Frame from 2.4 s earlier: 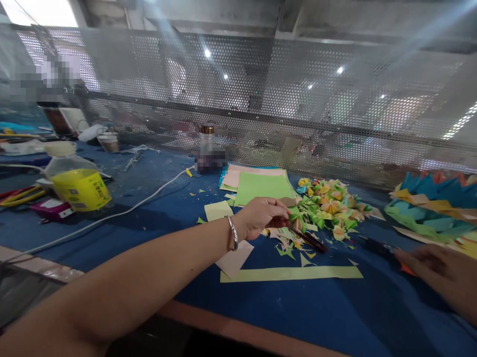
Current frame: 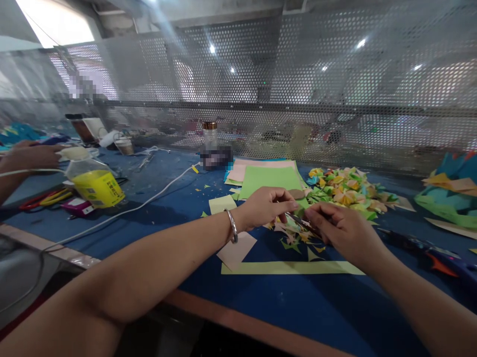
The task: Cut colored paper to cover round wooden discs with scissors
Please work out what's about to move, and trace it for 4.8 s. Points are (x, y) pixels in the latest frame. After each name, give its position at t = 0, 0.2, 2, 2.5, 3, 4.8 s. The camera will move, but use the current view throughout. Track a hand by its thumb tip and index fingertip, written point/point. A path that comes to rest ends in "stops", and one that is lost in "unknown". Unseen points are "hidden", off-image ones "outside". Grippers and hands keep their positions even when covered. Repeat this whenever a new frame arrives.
dark-handled scissors: (307, 227) (307, 227) hidden hidden (329, 210) (321, 205)
left hand: (301, 207)/(293, 211) (296, 202)/(287, 209) (271, 179)/(257, 192) (257, 211)/(266, 215) (263, 223)/(269, 223) unknown

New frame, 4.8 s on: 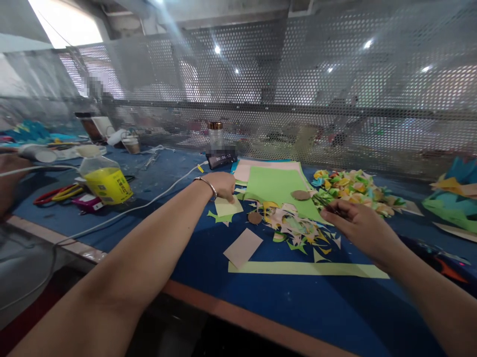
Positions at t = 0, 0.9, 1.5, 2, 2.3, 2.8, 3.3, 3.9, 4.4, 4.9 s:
dark-handled scissors: (329, 206) (324, 201) (318, 202) (315, 205) (313, 207) (312, 208) (312, 207) (311, 209) stops
pale yellow-green paper square: hidden (294, 207) (290, 205) (289, 205) (289, 206) (290, 208) (290, 210) (290, 214) (289, 218) (289, 220)
right hand: (315, 211)/(322, 217) (311, 207)/(315, 216) (320, 202)/(317, 214) (313, 209)/(314, 219) (311, 211)/(312, 222) (311, 211)/(316, 225) (310, 211)/(315, 226) (309, 213)/(312, 225) (309, 215)/(314, 227) (308, 216)/(314, 229)

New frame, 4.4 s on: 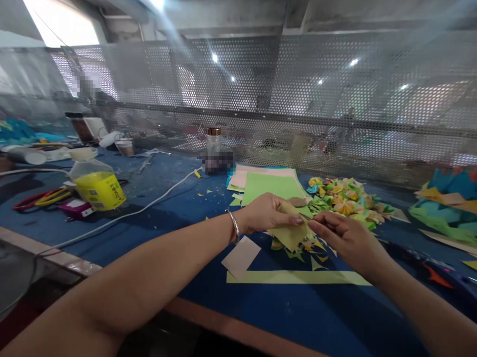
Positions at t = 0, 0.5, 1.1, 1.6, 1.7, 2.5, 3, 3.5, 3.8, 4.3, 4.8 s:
pale yellow-green paper square: (289, 227) (290, 228) (291, 230) (292, 232) (292, 232) (292, 234) (293, 234) (294, 237) stops

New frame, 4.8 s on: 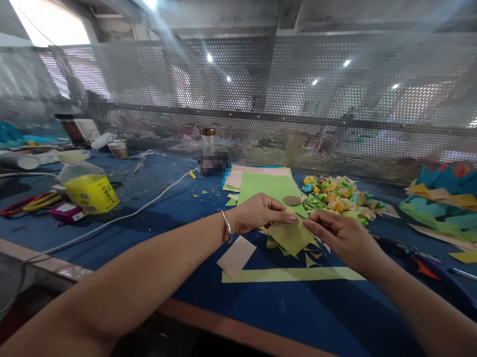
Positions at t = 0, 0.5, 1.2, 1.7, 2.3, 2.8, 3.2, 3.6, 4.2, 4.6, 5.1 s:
dark-handled scissors: (303, 219) (302, 219) hidden hidden hidden (312, 209) (313, 209) (313, 208) (306, 226) (315, 239) (315, 239)
pale yellow-green paper square: (291, 234) (291, 238) (293, 242) (296, 244) (295, 245) (247, 209) (234, 212) stops
small paper-covered disc: hidden hidden hidden hidden hidden hidden hidden hidden (286, 199) (298, 200) (300, 207)
left hand: (308, 226)/(292, 227) (310, 230)/(289, 232) (309, 227)/(292, 234) (307, 228)/(294, 235) (309, 232)/(292, 237) (251, 199)/(241, 199) (293, 229)/(289, 229) (285, 233)/(286, 233) (289, 201)/(283, 198) (299, 203)/(292, 198) (305, 206)/(296, 205)
right hand: (302, 223)/(312, 238) (302, 224)/(311, 238) (300, 224)/(309, 239) (301, 225)/(309, 239) (300, 225)/(308, 239) (307, 215)/(311, 225) (306, 213)/(313, 224) (304, 215)/(311, 225) (299, 228)/(308, 233) (304, 224)/(309, 222) (304, 221)/(291, 216)

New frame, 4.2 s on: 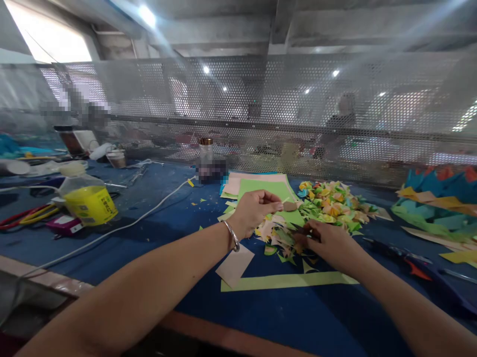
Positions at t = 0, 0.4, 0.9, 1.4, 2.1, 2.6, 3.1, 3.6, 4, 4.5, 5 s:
dark-handled scissors: (302, 232) (311, 244) (311, 244) (311, 244) (311, 244) (311, 244) (311, 244) (311, 244) (311, 244) (302, 239) (305, 240)
small paper-covered disc: (282, 205) (293, 206) (296, 213) (297, 214) (300, 219) (301, 220) (304, 220) (305, 214) (298, 204) (271, 197) (278, 202)
left hand: (285, 207)/(279, 205) (294, 209)/(288, 205) (299, 212)/(291, 212) (303, 214)/(292, 206) (306, 225)/(300, 209) (305, 225)/(301, 210) (307, 232)/(303, 209) (309, 231)/(303, 212) (287, 208)/(281, 199) (274, 196)/(271, 198) (280, 203)/(277, 204)
right hand: (296, 233)/(305, 239) (301, 230)/(305, 227) (299, 227)/(287, 222) (303, 223)/(299, 225) (302, 217)/(306, 222) (304, 217)/(312, 218) (305, 218)/(310, 217) (306, 218)/(310, 215) (316, 210)/(321, 210) (305, 235)/(311, 244) (316, 234)/(315, 239)

